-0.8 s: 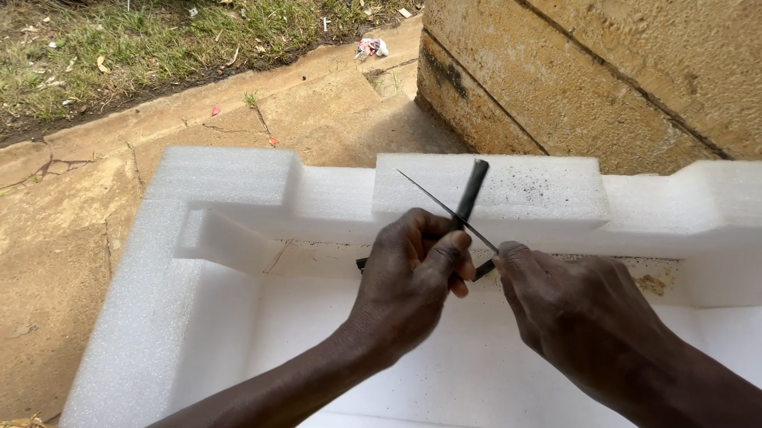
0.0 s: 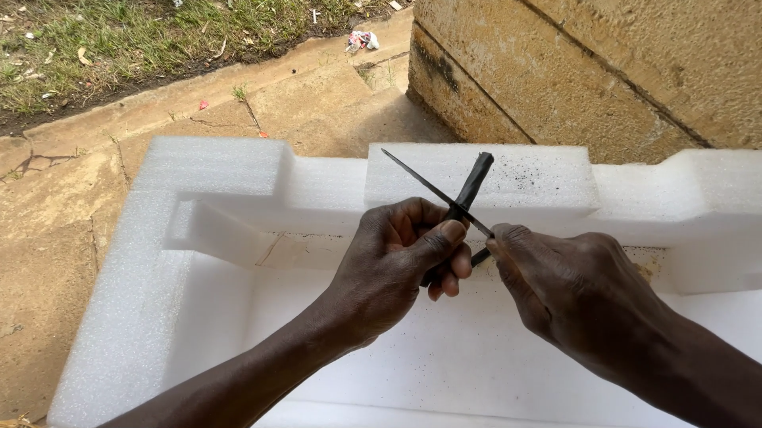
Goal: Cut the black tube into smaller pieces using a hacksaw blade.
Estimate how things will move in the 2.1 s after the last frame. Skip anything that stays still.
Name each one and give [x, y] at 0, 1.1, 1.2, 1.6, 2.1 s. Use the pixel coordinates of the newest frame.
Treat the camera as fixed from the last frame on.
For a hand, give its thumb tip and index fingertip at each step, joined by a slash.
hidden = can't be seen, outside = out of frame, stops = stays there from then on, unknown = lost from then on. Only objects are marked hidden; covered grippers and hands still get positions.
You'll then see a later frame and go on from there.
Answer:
black tube: [457, 213] [482, 219] [477, 223] [464, 221] [452, 207]
hacksaw blade: [479, 226] [461, 194] [457, 196] [517, 211] [515, 182]
left hand: [462, 221]/[460, 236] [481, 227]/[486, 241] [471, 228]/[480, 243] [481, 242]/[465, 261] [448, 214]/[461, 226]
right hand: [503, 256]/[509, 270] [497, 241]/[492, 263] [495, 241]/[490, 265] [493, 250]/[493, 205] [516, 207]/[489, 201]

